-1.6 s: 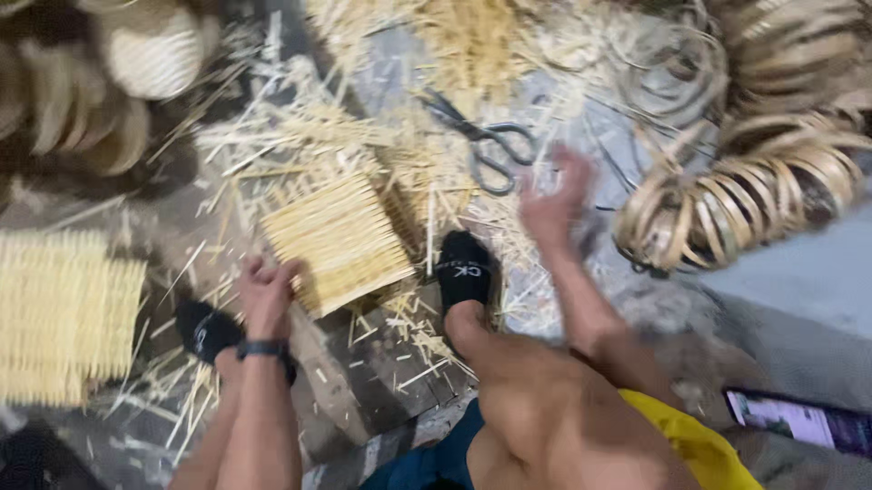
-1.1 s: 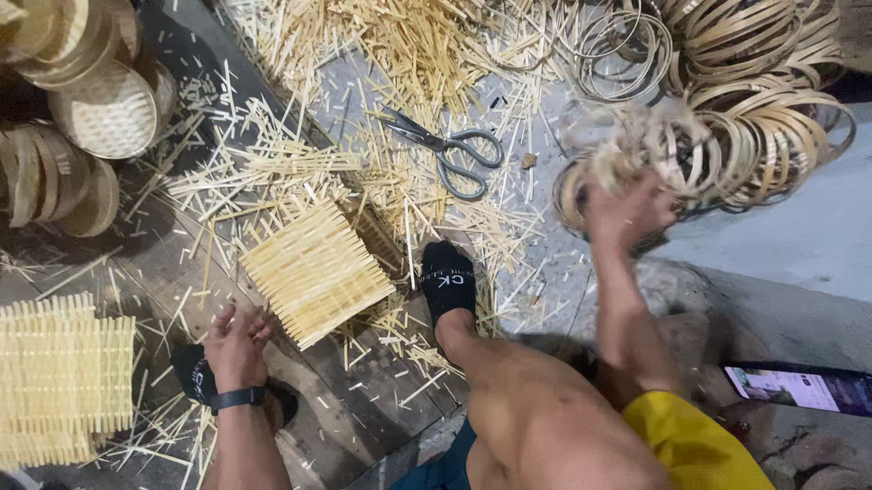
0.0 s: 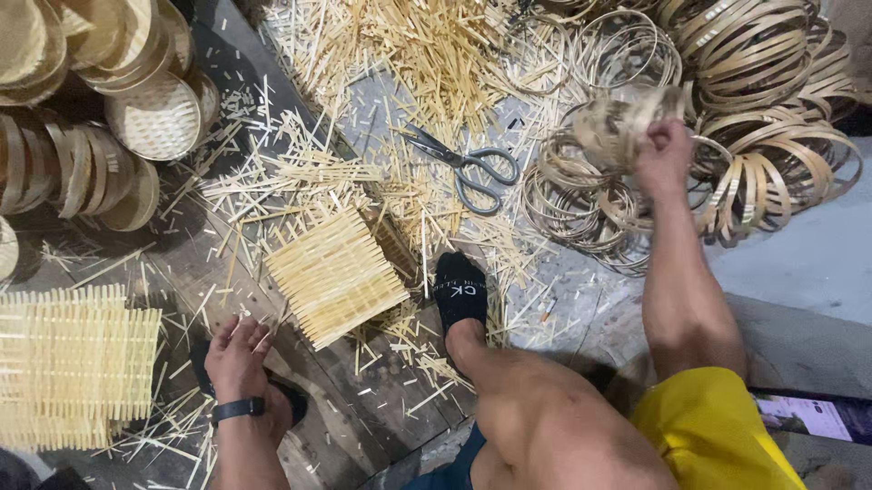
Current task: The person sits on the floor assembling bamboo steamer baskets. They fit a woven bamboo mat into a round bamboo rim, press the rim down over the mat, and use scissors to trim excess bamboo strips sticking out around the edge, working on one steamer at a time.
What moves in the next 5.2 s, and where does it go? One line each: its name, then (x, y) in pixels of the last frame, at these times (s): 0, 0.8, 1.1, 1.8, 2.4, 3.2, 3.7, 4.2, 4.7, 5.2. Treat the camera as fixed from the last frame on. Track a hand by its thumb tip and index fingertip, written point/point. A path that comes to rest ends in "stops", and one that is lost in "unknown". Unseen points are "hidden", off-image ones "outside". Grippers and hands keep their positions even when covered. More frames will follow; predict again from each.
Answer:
round bamboo rim: hidden (600, 124) (527, 123) (402, 212) (388, 260) (346, 310) (266, 249) (290, 251) (342, 254) (342, 256)
bunch of bamboo rims: (627, 127) (583, 139) (576, 120) stops
left hand: (247, 324)/(237, 319) (221, 327)/(210, 319) (207, 322)/(191, 316) (359, 212)/(375, 199) (316, 242)/(343, 232) (198, 233)/(264, 285) (170, 243)/(209, 249) (207, 237)/(230, 245) (312, 271)/(301, 267) (312, 271)/(299, 267)
right hand: (637, 136)/(645, 128) (593, 140)/(595, 137) (514, 165)/(513, 162) (572, 170)/(566, 167) (408, 217)/(368, 204) (265, 279)/(276, 275) (297, 177)/(301, 209) (317, 205)/(322, 213) (367, 229)/(369, 221) (364, 229)/(366, 221)

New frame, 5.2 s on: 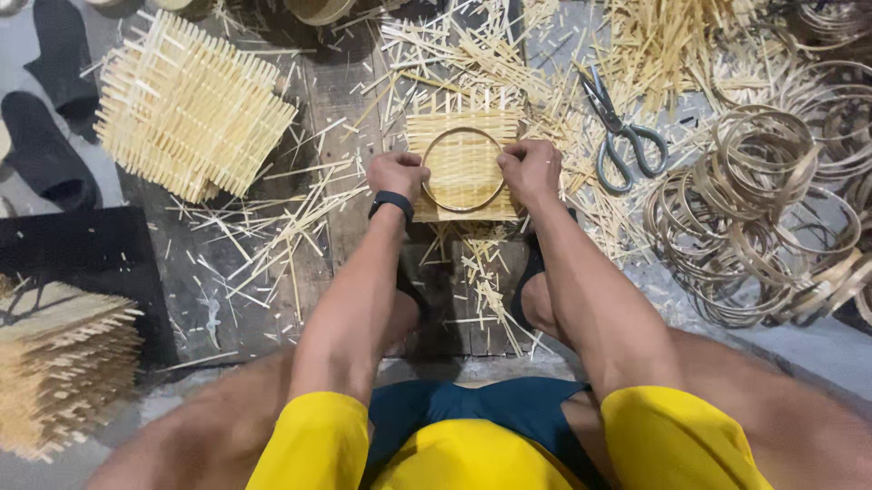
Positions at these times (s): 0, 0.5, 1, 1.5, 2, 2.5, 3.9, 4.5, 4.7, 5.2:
large metal scissors: (617, 129) (617, 129) (617, 129) (617, 129) (617, 129) (617, 129) (615, 128) (586, 183) (551, 175) (550, 162)
woven bamboo mat: (463, 165) (463, 165) (463, 165) (475, 159) (473, 165) (464, 169) (475, 160) (492, 142) (487, 139) (494, 144)
round bamboo rim: (463, 170) (468, 172) (467, 174) (476, 178) (476, 182) (466, 182) (459, 175) (480, 158) (479, 156) (488, 159)
round wooden mold block: hidden hidden hidden hidden hidden hidden (459, 178) (483, 162) (480, 158) (488, 162)
left hand: (428, 169)/(417, 159) (431, 164)/(423, 163) (432, 161)/(425, 161) (471, 135)/(469, 131) (474, 133)/(469, 138) (457, 122)/(428, 107) (464, 202)/(436, 166) (498, 192)/(481, 125) (507, 175)/(474, 142) (501, 182)/(483, 140)
right hand: (500, 155)/(505, 149) (503, 154)/(508, 151) (503, 154)/(509, 149) (463, 211)/(461, 226) (493, 152)/(500, 164) (455, 114)/(460, 109) (603, 168)/(644, 133) (573, 204)/(594, 204) (554, 197)/(576, 184) (575, 176)/(588, 165)

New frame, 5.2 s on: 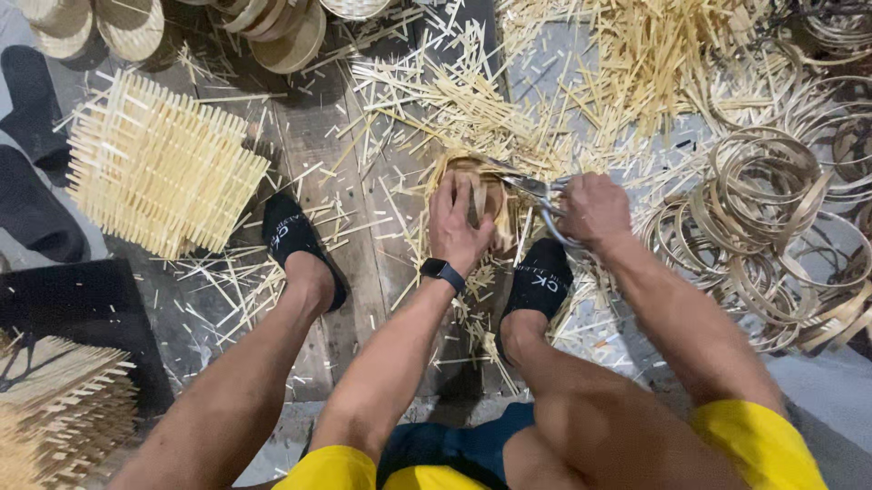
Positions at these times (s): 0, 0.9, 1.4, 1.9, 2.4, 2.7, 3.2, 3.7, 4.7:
large metal scissors: (538, 191) (545, 190) (537, 186) (531, 190) (528, 188) (532, 184) (527, 185) (529, 183) (607, 163)
woven bamboo mat: (471, 191) (468, 199) (468, 198) (466, 203) (464, 198) (466, 198) (464, 198) (467, 195) (481, 222)
round bamboo rim: (471, 193) (469, 203) (469, 202) (469, 205) (464, 200) (466, 200) (464, 200) (465, 198) (481, 222)
round wooden mold block: (471, 196) (474, 206) (469, 204) (470, 210) (467, 203) (468, 200) (465, 199) (467, 197) (482, 235)
left hand: (486, 216)/(465, 175) (474, 228)/(481, 177) (492, 219)/(468, 186) (472, 234)/(477, 198) (469, 221)/(451, 173) (468, 217)/(454, 176) (489, 218)/(479, 179) (479, 228)/(491, 197) (473, 189)/(470, 181)
right hand: (565, 203)/(579, 191) (556, 210)/(588, 197) (549, 206)/(578, 184) (553, 207)/(572, 189) (550, 207)/(576, 188) (544, 210)/(577, 192) (546, 208)/(568, 183) (545, 212)/(571, 182) (503, 209)/(508, 204)

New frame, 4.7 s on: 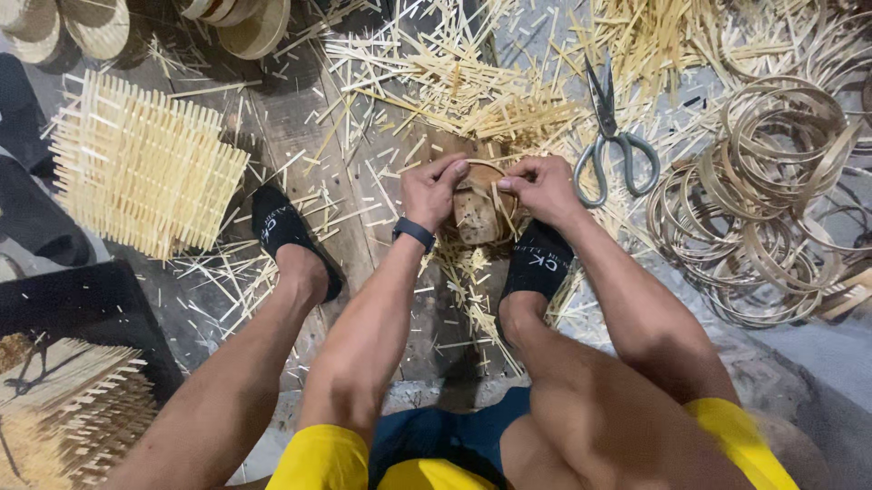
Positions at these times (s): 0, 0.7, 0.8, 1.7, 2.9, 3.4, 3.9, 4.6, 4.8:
woven bamboo mat: (477, 199) (463, 201) (461, 197) (457, 171) outside outside hidden hidden hidden
round bamboo rim: (477, 199) (463, 201) (461, 197) (457, 171) outside outside hidden hidden hidden
round wooden mold block: (477, 212) (461, 200) (460, 196) (482, 204) (445, 185) (443, 174) hidden hidden hidden
woven bamboo mat: (150, 163) (150, 163) (150, 163) (150, 163) (150, 163) (117, 140) (433, 183) (430, 192) (427, 191)
left hand: (464, 164)/(461, 156) (447, 220)/(450, 215) (441, 216)/(444, 212) (431, 131)/(434, 165) (413, 159)/(407, 148) (190, 159)/(175, 146) (459, 249)/(463, 227) (397, 205)/(384, 190) (362, 201)/(340, 187)
right hand: (498, 184)/(503, 178) (493, 202)/(500, 213) (493, 200)/(501, 214) (487, 197)/(492, 207) (470, 184)/(473, 183) (485, 178)/(483, 185) (479, 176)/(486, 171) (501, 179)/(514, 165) (731, 150)/(748, 153)

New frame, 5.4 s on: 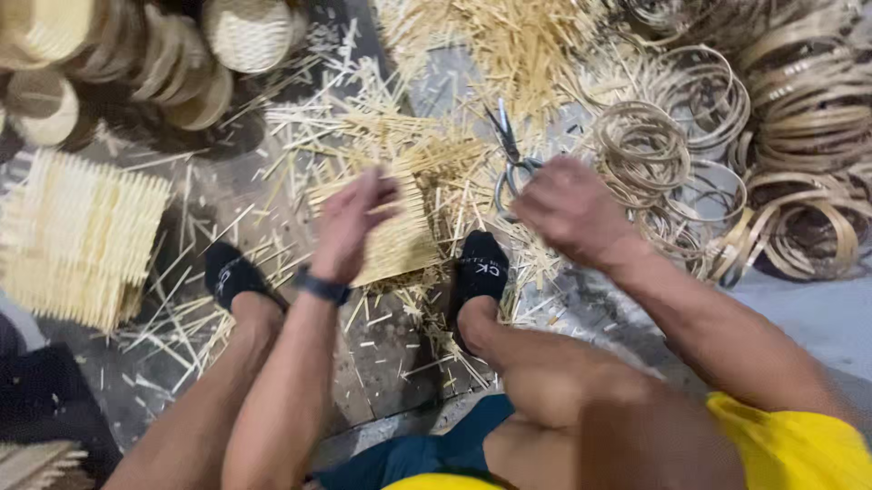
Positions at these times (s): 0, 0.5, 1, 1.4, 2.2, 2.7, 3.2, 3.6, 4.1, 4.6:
round bamboo rim: hidden (425, 239) (398, 251) (327, 195) (359, 218) (388, 215) (383, 219) (381, 217) (383, 218) (383, 225)
left hand: (368, 177)/(382, 174) (369, 188)/(391, 204) (291, 143)/(351, 206) (250, 150)/(291, 164) (299, 168)/(296, 192) (344, 217)/(339, 208) (346, 222)/(338, 215) (346, 221)/(336, 213) (349, 221)/(340, 215) (360, 189)/(359, 177)
right hand: (537, 200)/(521, 202) (399, 195)/(401, 172) (350, 200)/(372, 198) (330, 242)/(340, 232) (371, 148)/(398, 182) (415, 194)/(418, 183) (417, 199)/(421, 190) (413, 199)/(418, 190) (409, 199)/(413, 190) (400, 231)/(406, 246)

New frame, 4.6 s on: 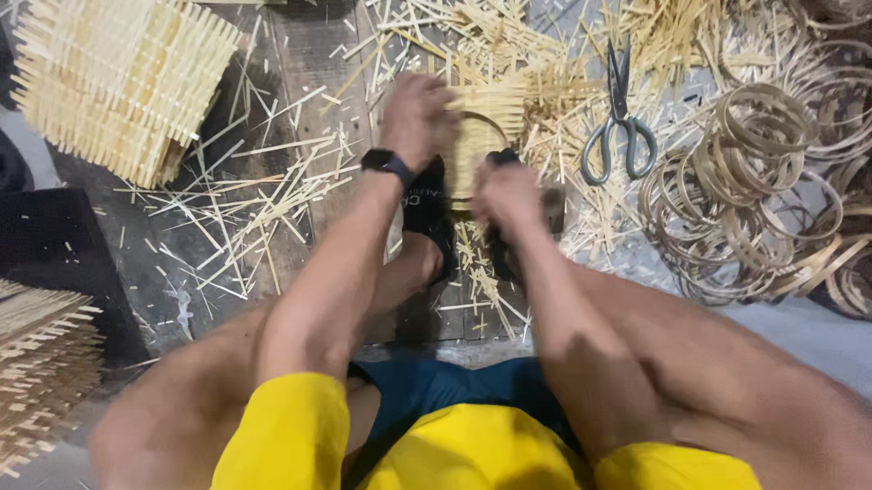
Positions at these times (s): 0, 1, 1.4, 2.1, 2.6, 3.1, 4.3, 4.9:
large metal scissors: (619, 117) (619, 117) (619, 117) (619, 117) (619, 117) (619, 117) (614, 124) (615, 149)
woven bamboo mat: (470, 143) (471, 133) (470, 134) (467, 139) (458, 141) (450, 142) (474, 130) (479, 131)
round bamboo rim: (463, 155) (463, 141) (460, 140) (463, 140) (453, 141) (449, 143) (463, 133) (469, 138)
left hand: (449, 107)/(452, 93) (465, 92)/(464, 87) (465, 87)/(461, 85) (454, 72)/(439, 54) (422, 107)/(420, 105) (417, 103)/(422, 107) (482, 154)/(453, 97) (497, 157)/(458, 109)
right hand: (480, 167)/(480, 185) (462, 170)/(465, 183) (488, 137)/(488, 154) (457, 62)/(465, 87) (431, 81)/(459, 94) (426, 83)/(455, 96) (593, 167)/(624, 140) (573, 175)/(576, 191)

